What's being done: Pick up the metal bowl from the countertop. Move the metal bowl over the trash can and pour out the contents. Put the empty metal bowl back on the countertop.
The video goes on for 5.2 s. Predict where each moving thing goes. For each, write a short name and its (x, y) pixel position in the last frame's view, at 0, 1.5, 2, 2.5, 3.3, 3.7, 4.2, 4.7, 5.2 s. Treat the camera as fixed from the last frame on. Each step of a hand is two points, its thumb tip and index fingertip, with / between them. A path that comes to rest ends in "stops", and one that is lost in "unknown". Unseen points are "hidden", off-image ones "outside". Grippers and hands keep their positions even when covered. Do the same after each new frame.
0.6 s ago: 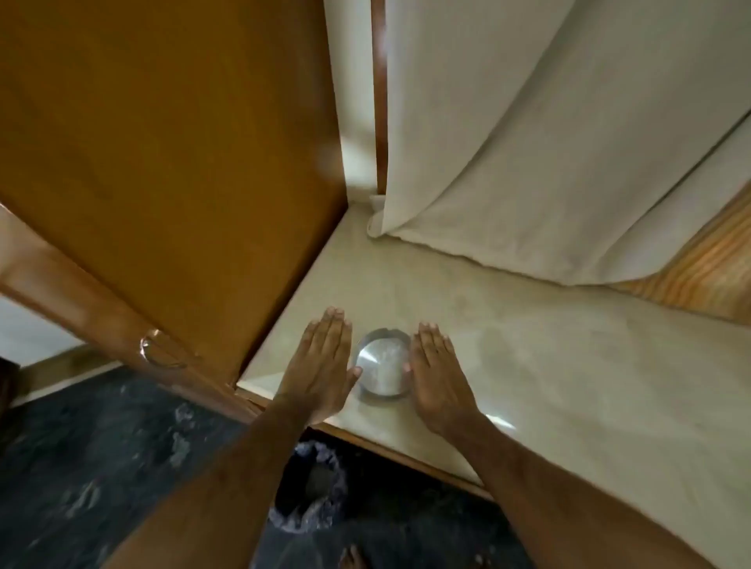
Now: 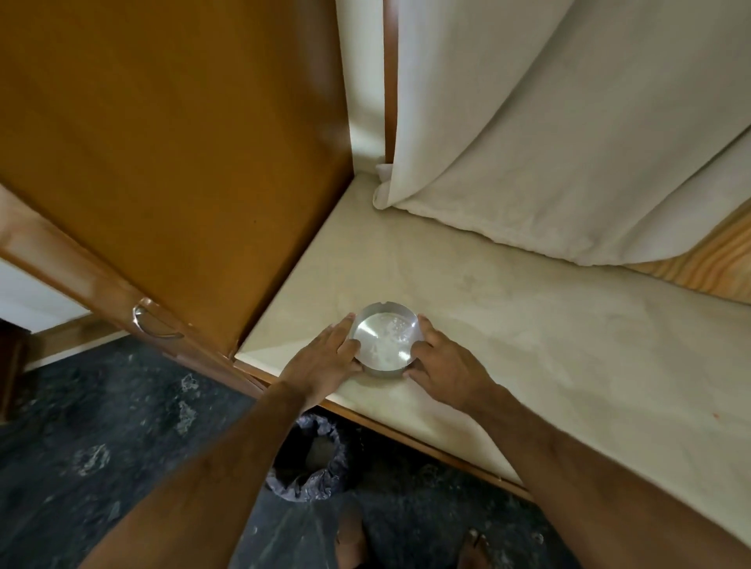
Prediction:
round metal bowl: (386, 338) (301, 444) (299, 449) (299, 452) (304, 450) (303, 453) (285, 445) (227, 429) (378, 271)
left hand: (356, 369)/(349, 349) (281, 424)/(291, 436) (275, 429)/(290, 446) (281, 430)/(294, 441) (283, 434)/(296, 449) (280, 433)/(291, 446) (261, 446)/(266, 436) (181, 434)/(187, 408) (347, 249)/(351, 239)
right hand: (409, 370)/(417, 349) (310, 443)/(320, 437) (303, 466)/(315, 435) (274, 482)/(288, 435) (280, 493)/(290, 446) (318, 425)/(315, 451) (301, 451)/(302, 421) (261, 415)/(245, 386) (424, 256)/(407, 253)

